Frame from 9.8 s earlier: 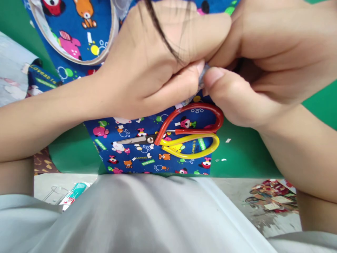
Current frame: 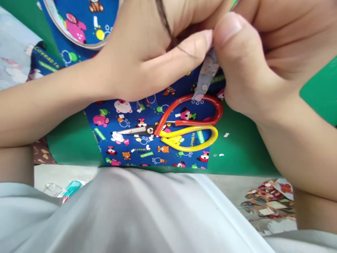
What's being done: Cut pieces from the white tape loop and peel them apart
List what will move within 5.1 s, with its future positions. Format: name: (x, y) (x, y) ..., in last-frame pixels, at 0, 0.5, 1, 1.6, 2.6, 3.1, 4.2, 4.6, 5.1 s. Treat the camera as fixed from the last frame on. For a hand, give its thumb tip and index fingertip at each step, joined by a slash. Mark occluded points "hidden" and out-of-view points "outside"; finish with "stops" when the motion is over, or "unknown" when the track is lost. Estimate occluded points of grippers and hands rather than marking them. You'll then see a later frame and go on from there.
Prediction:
small pale blue patterned fabric strip: (208, 70) (210, 80) (174, 112) (184, 114) (177, 116) stops

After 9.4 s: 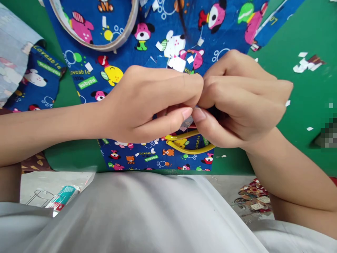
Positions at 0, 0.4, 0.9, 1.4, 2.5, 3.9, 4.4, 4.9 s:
left hand: (186, 106)/(173, 113) (187, 107)/(175, 111) (204, 93)/(198, 97) (216, 86)/(207, 92) (189, 112)/(177, 114) (187, 110)/(173, 111) (190, 102)/(176, 109) (189, 107)/(174, 112)
right hand: (194, 109)/(204, 110) (194, 111)/(201, 112) (193, 110)/(201, 111) (191, 111)/(198, 112) (194, 120)/(198, 120) (194, 113)/(200, 115) (192, 114)/(199, 114) (193, 114)/(195, 114)

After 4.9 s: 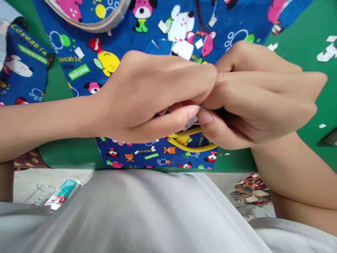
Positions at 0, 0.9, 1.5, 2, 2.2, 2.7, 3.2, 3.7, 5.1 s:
small pale blue patterned fabric strip: (192, 121) (193, 121) (193, 120) (193, 120) (194, 119) (194, 119) (197, 119) (192, 119) (212, 70)
right hand: (199, 108)/(200, 109) (200, 108)/(210, 109) (198, 113)/(197, 108) (193, 117)/(195, 110) (198, 113)/(194, 108) (204, 117)/(188, 110) (198, 120)/(197, 113) (156, 117)/(203, 104) unknown

